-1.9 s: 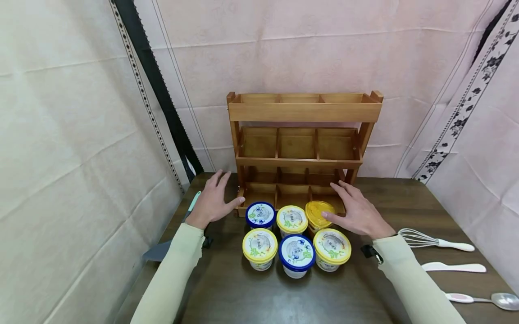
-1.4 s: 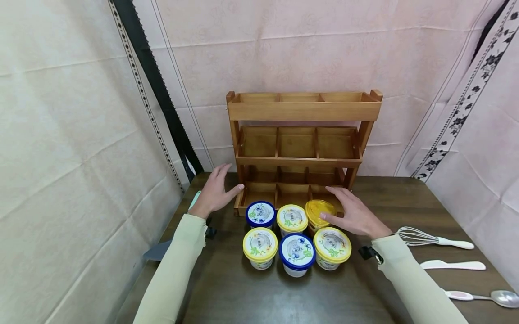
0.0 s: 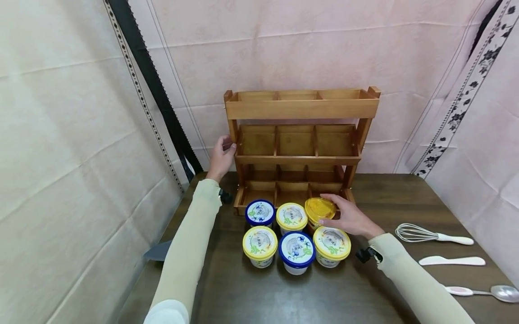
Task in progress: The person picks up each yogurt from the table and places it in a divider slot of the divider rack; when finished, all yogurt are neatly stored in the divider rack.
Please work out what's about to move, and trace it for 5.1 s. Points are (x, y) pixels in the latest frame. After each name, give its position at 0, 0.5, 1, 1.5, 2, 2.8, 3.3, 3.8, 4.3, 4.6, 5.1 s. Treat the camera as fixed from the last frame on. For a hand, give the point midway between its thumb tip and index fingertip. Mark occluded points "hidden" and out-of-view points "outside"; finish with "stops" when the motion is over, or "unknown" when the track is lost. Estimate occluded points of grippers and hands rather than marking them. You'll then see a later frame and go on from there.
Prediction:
yogurt cup with plain golden lid: (319, 213) (321, 210) (326, 203) (327, 189) (329, 188) (328, 193) stops
right hand: (319, 208) (321, 205) (327, 194) (329, 182) (329, 180) (330, 186) (334, 187) (333, 198) (333, 220) (331, 230) (332, 239)

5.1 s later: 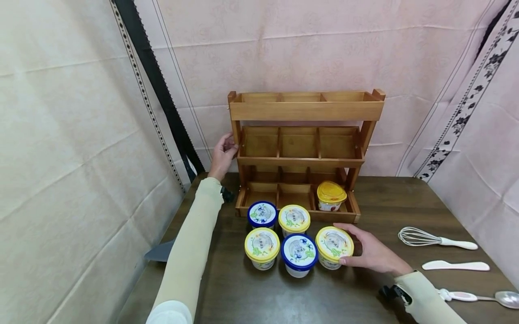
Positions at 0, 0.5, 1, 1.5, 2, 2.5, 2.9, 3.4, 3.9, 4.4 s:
yogurt cup with yellow-rimmed lid: (334, 248) (337, 236) (330, 210) (318, 190) (304, 183) (294, 185) (291, 187) (290, 191) stops
right hand: (334, 242) (338, 229) (332, 204) (320, 186) (305, 178) (296, 180) (292, 184) stops

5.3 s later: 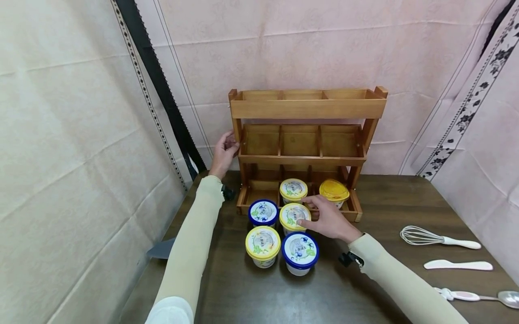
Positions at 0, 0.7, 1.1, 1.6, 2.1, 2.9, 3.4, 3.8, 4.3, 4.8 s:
yogurt cup with yellow-rimmed lid: (295, 219) (294, 219) (295, 218) (296, 216) (297, 206) (277, 188) (269, 181) (262, 182) (258, 188) (256, 190)
right hand: (298, 213) (297, 217) (299, 217) (300, 214) (301, 204) (281, 185) (272, 178) (266, 179) (260, 185) (259, 188)

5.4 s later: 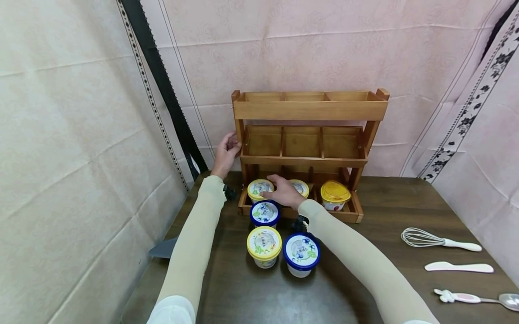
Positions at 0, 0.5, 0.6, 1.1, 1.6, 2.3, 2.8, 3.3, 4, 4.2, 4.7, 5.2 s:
yogurt cup with blue-rimmed lid: (302, 255) (302, 255) (302, 255) (302, 255) (302, 255) (302, 255) (302, 255) (302, 256) (304, 244) (307, 234) (318, 203) (331, 169)
right hand: (263, 185) (270, 184) (272, 184) (283, 191) (295, 210) (304, 236) (305, 245) (304, 249) (307, 239) (310, 230) (322, 200) (334, 165)

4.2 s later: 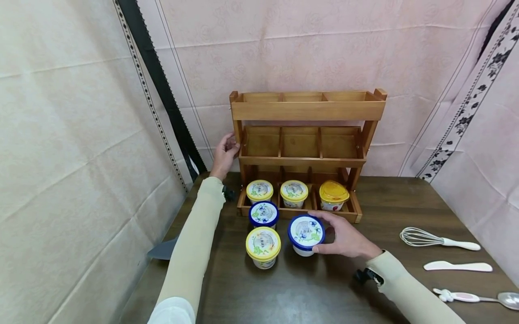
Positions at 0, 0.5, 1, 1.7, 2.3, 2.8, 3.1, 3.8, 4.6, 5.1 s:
yogurt cup with blue-rimmed lid: (306, 234) (317, 204) (329, 169) (343, 138) (343, 141) stops
right hand: (309, 230) (320, 200) (333, 165) (347, 135) (346, 138) (347, 141) (348, 139) (339, 151) (298, 187) (277, 212)

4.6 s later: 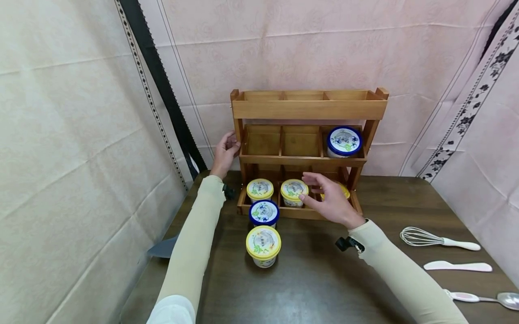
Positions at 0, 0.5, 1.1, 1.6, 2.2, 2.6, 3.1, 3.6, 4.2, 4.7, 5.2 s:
yogurt cup with yellow-rimmed lid: (264, 246) (264, 246) (264, 246) (262, 247) (262, 247) (263, 243) (269, 231) (279, 208) (292, 170) (298, 147) (300, 136)
right hand: (299, 186) (277, 211) (268, 227) (262, 240) (262, 246) (264, 242) (271, 230) (281, 207) (294, 168) (301, 145) (302, 134)

